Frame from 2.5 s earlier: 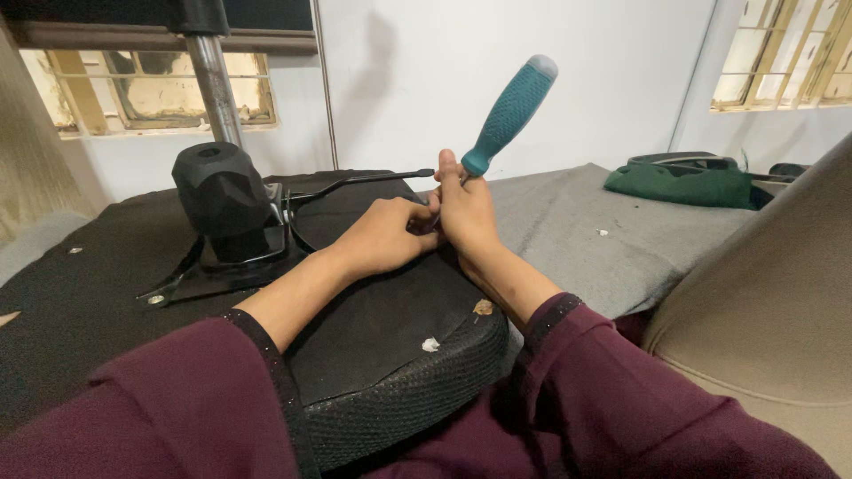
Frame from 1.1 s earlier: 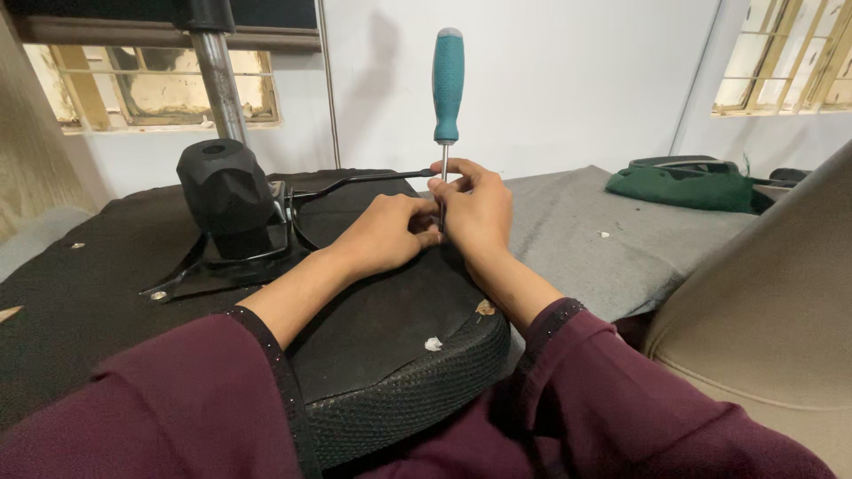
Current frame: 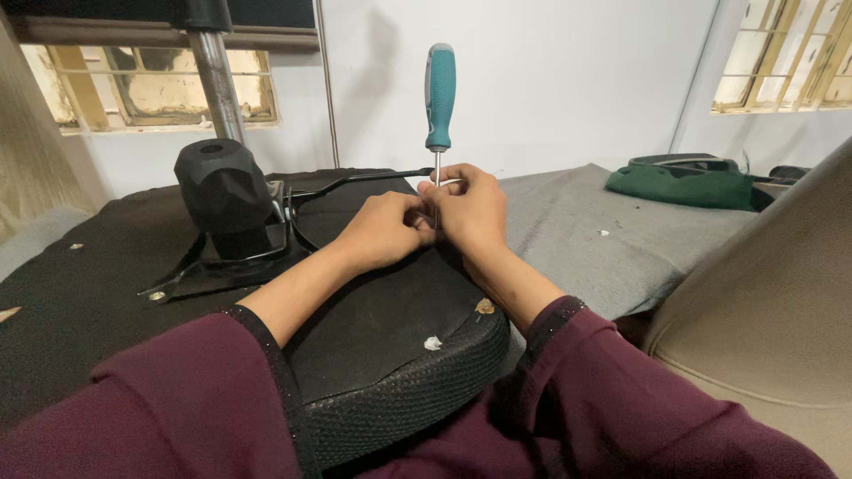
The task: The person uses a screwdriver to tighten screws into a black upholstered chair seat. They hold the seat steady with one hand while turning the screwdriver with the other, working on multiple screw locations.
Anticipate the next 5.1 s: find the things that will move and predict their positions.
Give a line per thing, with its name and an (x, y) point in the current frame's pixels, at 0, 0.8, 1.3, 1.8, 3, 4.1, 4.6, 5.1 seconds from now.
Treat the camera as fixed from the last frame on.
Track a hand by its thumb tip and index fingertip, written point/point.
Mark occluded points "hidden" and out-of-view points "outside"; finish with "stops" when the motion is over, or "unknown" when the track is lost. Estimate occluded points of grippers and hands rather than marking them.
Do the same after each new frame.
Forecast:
teal and grey screwdriver: (438, 125) (434, 115) (461, 125) (449, 120) (436, 117) (433, 116) (436, 119) (453, 119)
left hand: (429, 236)/(431, 229) (436, 235)/(427, 226) (431, 238)/(429, 218) (428, 234)/(432, 216) (433, 234)/(438, 223) (437, 211)/(447, 210) (435, 221)/(421, 219) (434, 216)/(427, 213)
right hand: (425, 188)/(438, 181) (423, 186)/(437, 191) (445, 180)/(439, 169) (439, 171)/(433, 170) (431, 163)/(431, 166) (424, 166)/(421, 173) (430, 167)/(417, 172) (429, 162)/(416, 163)

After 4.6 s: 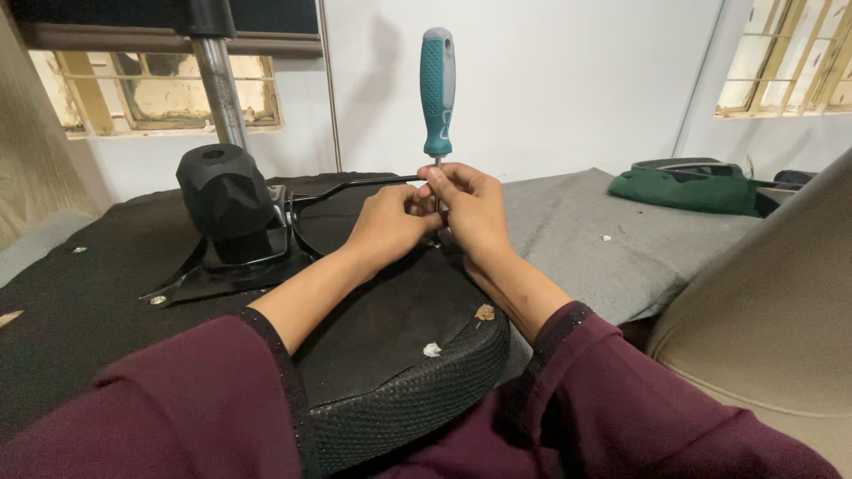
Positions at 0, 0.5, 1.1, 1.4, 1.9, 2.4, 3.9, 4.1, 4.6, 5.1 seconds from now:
left hand: (437, 225)/(423, 222) (436, 219)/(429, 216) (434, 217)/(438, 215) (439, 218)/(443, 214) (443, 221)/(445, 211) (439, 224)/(447, 214) (439, 246)/(431, 236) (438, 244)/(434, 231) (435, 239)/(433, 232) (434, 237)/(424, 235)
right hand: (431, 170)/(419, 175) (431, 165)/(418, 166) (428, 163)/(422, 168) (432, 164)/(428, 171) (435, 166)/(435, 165) (432, 169)/(434, 174) (437, 168)/(426, 175) (427, 171)/(425, 182) (438, 168)/(424, 176) (429, 172)/(431, 172)

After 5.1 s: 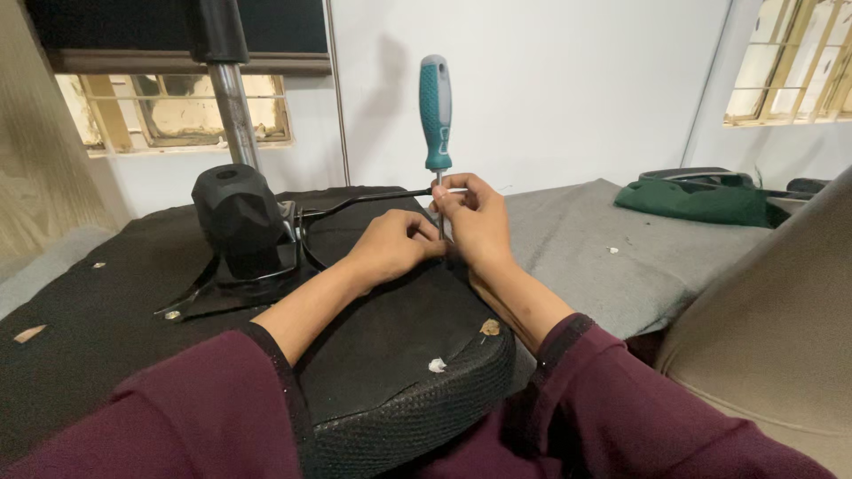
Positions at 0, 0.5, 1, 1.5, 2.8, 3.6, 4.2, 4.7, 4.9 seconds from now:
teal and grey screwdriver: (438, 140) (437, 138) (450, 137) (462, 140) (437, 139) (458, 138) (450, 137) stops
left hand: (440, 251)/(431, 249) (433, 241)/(428, 235) (437, 238)/(434, 232) (443, 239)/(446, 232) (449, 245)/(431, 246) (445, 234)/(444, 240) (442, 237)/(435, 237) (447, 228)/(453, 221) (443, 233)/(437, 234)

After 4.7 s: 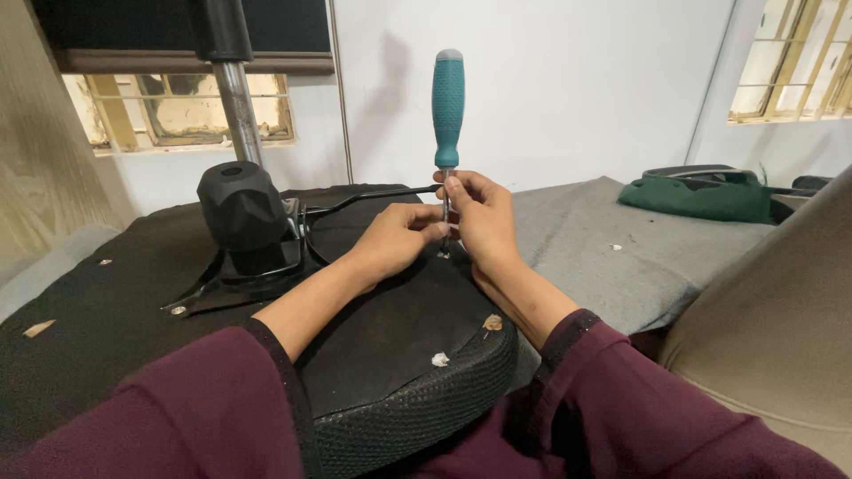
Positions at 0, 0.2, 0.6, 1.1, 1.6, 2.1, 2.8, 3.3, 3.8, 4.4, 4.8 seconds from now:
teal and grey screwdriver: (447, 137) (450, 138) (444, 135) (455, 131) (454, 134) (452, 136) (461, 137) stops
left hand: (448, 227)/(454, 220) (444, 232)/(438, 232) (448, 218)/(437, 231) (434, 252)/(444, 240) (431, 253)/(447, 238) (433, 252)/(449, 242) (431, 251)/(447, 238) (433, 251)/(445, 244) (443, 258)/(446, 245) (446, 250)/(445, 242) (445, 251)/(442, 233)

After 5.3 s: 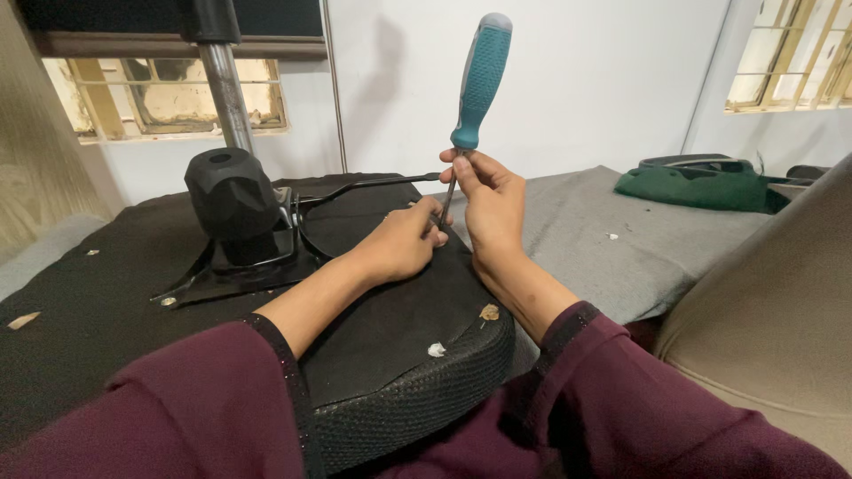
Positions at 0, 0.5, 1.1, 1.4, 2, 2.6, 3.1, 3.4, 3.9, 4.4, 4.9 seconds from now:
teal and grey screwdriver: (471, 113) (469, 115) (452, 122) (449, 120) (460, 116) (455, 118) stops

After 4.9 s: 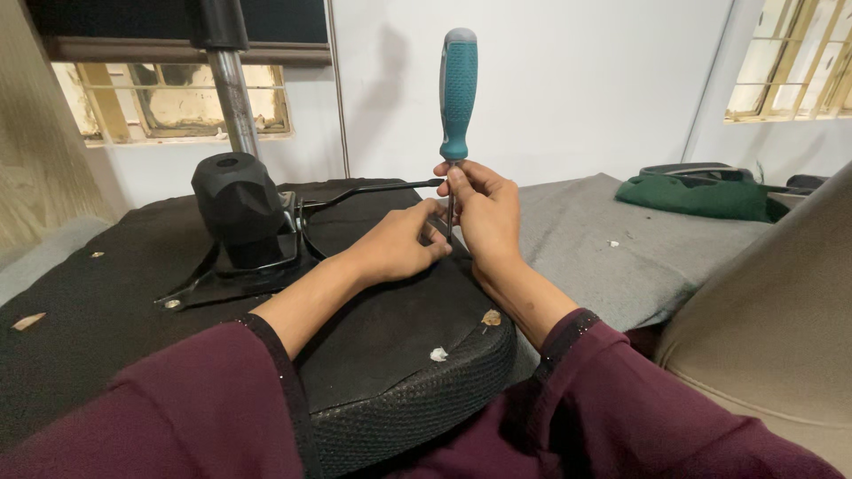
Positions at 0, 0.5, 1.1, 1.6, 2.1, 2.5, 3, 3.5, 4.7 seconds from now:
teal and grey screwdriver: (455, 126) (455, 128) (426, 134) (418, 132) (430, 130) (446, 130) (442, 130) (447, 129) (454, 129)
left hand: (445, 247)/(446, 218) (444, 250)/(444, 243) stops
right hand: (453, 170)/(436, 173) (451, 170)/(435, 175) (426, 187)/(437, 192) (429, 176)/(437, 177) (422, 181)/(439, 181) (446, 170)/(430, 178) (437, 179)/(443, 179) (434, 184)/(437, 181) (439, 179)/(445, 183)

